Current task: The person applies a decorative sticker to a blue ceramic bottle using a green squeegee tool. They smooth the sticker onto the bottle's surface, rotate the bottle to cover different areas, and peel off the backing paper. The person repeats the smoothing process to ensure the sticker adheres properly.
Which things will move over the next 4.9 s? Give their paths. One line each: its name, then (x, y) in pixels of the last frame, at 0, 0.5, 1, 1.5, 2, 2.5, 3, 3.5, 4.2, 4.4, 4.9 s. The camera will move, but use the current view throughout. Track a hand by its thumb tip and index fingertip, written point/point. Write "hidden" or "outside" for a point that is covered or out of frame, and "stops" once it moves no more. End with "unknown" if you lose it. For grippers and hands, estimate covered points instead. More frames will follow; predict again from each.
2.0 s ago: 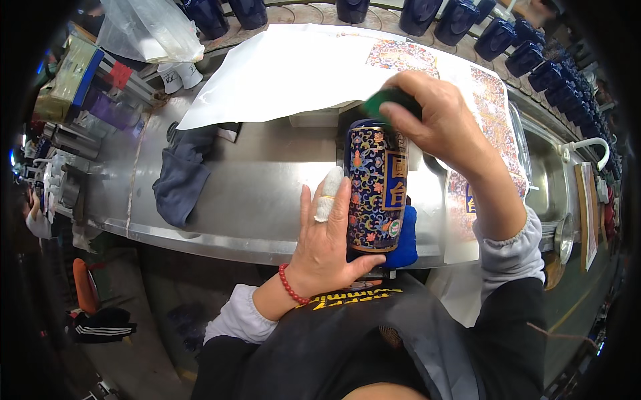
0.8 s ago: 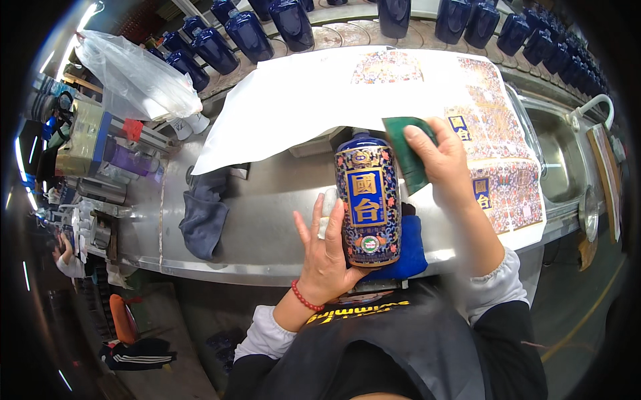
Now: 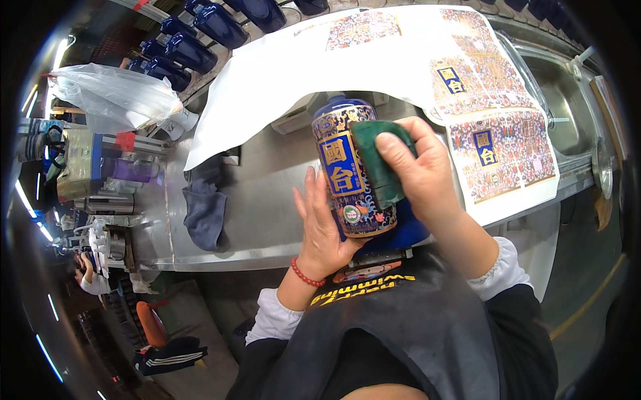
blue ceramic bottle with floral decal: (353, 168) (356, 167) (354, 168) (352, 157) (356, 168) (355, 167) (357, 165) (358, 166) (365, 158) stops
green squeegee: (381, 160) (381, 152) (415, 184) (413, 184) (379, 145) (376, 125) (408, 160) (371, 181) (375, 238) (349, 149) (415, 150)
left hand: (377, 237)/(319, 173) (378, 233)/(319, 173) (380, 240)/(323, 171) (377, 237)/(390, 202) (387, 238)/(347, 172) (387, 239)/(347, 174) (375, 227)/(324, 170) (370, 223)/(327, 169) (384, 223)/(331, 165) (383, 224)/(336, 165) (388, 224)/(329, 163)
right hand: (383, 140)/(380, 135) (389, 152)/(386, 141) (411, 166)/(406, 164) (419, 162)/(412, 158) (377, 130)/(379, 111) (374, 112)/(375, 98) (406, 141)/(407, 128) (399, 193)/(386, 183) (381, 228)/(361, 220) (366, 152)/(349, 138) (412, 140)/(408, 133)

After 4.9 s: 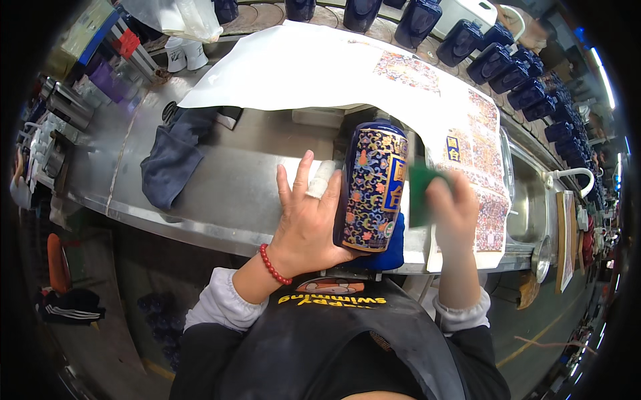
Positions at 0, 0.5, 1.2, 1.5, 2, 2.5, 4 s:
blue ceramic bottle with floral decal: (374, 186) (371, 186) (372, 185) (373, 184) (374, 184) (365, 179) (363, 178)
green squeegee: (425, 194) (416, 165) (390, 151) (416, 162) (415, 178) (382, 179) (411, 215)
left hand: (368, 246)/(343, 172) (373, 244)/(343, 172) (380, 241)/(347, 174) (377, 242)/(348, 176) (374, 242)/(347, 171) (373, 237)/(341, 165) (332, 224)/(327, 166)
right hand: (428, 185)/(423, 178) (422, 149)/(420, 126) (398, 130)/(391, 112) (422, 140)/(414, 120) (421, 156)/(416, 129) (388, 158)/(383, 135) (416, 204)/(416, 177)

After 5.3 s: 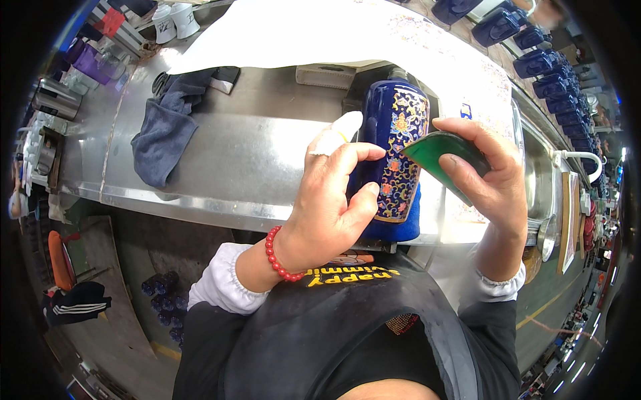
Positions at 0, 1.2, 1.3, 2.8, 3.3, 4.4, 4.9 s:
green squeegee: (442, 160) (441, 163) (439, 162) (425, 143) (432, 146) (430, 187) (431, 188)
left hand: (367, 196)/(376, 161) (358, 197)/(365, 157) (358, 199)/(365, 159) (363, 189)/(367, 158) (370, 192)/(378, 168) (372, 161)/(367, 147) (372, 159)/(366, 145)
right hand: (442, 162)/(435, 129) (442, 168)/(439, 134) (440, 164)/(436, 130) (427, 145)/(410, 116) (434, 145)/(421, 117) (437, 182)/(444, 157) (436, 186)/(444, 160)

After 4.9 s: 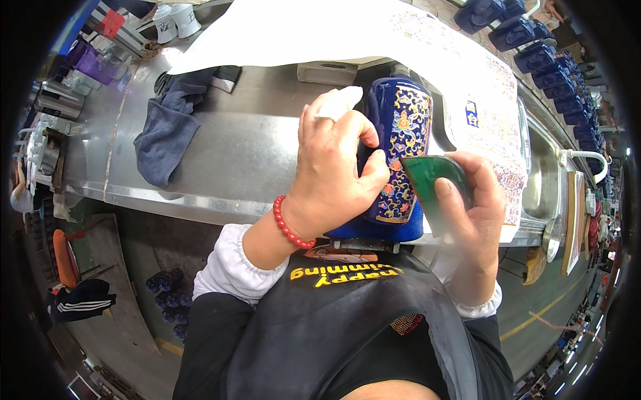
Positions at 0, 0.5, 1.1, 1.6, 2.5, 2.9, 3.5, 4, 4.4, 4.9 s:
green squeegee: (434, 184) (447, 146) (418, 128) (415, 126) (426, 132) (430, 135) (442, 163) (441, 172) stops
left hand: (372, 154)/(366, 139) (374, 159)/(368, 137) (368, 164)/(364, 146) (367, 165)/(362, 149) (382, 168)/(372, 142) (379, 172)/(375, 149) (370, 189)/(389, 163) (376, 198)/(390, 169) (377, 199)/(388, 167) (379, 203)/(389, 168)
right hand: (439, 181)/(447, 155) (446, 143)/(437, 110) (418, 131)/(398, 106) (411, 129)/(395, 104) (427, 139)/(407, 112) (431, 142)/(410, 115) (445, 159)/(444, 131) (446, 167)/(448, 139) stops

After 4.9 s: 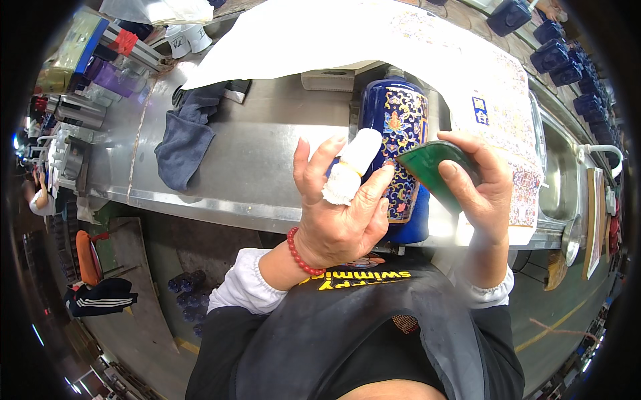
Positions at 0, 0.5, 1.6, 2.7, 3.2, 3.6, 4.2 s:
green squeegee: (435, 169) (438, 171) (422, 165) (437, 169) (436, 174) (426, 181) (415, 178)
left hand: (378, 203)/(385, 168) (380, 205)/(387, 170) (369, 183)/(359, 151) (378, 158)/(353, 118) (372, 155)/(359, 114) (370, 153)/(366, 112) (364, 196)/(383, 172)
right hand: (441, 165)/(442, 135) (443, 168)/(443, 139) (431, 159)/(427, 135) (445, 163)/(447, 139) (441, 169)/(445, 147) (431, 180)/(437, 153) (430, 208)/(419, 181)

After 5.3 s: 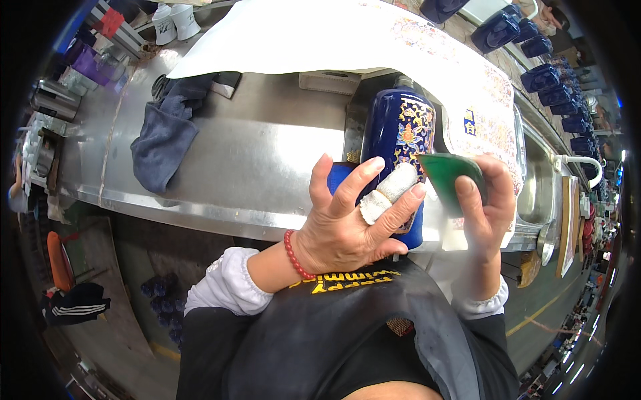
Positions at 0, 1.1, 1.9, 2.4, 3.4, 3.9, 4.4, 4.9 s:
green squeegee: (451, 180) (431, 175) (428, 180) (459, 176) (416, 229) (419, 243) (419, 210) (416, 218)
left hand: (411, 250)/(413, 194) (439, 213)/(411, 121) (424, 184)/(394, 103) (388, 237)/(357, 142) (380, 222)/(349, 143) (379, 225)/(348, 142) (367, 247)/(381, 226) (377, 217)/(387, 170)
right hand: (456, 178)/(464, 161) (440, 169)/(440, 161) (437, 169)/(438, 155) (439, 185)/(446, 167) (418, 244)/(424, 235) (418, 245)/(429, 234) (423, 205)/(426, 193) (417, 234)/(426, 223)

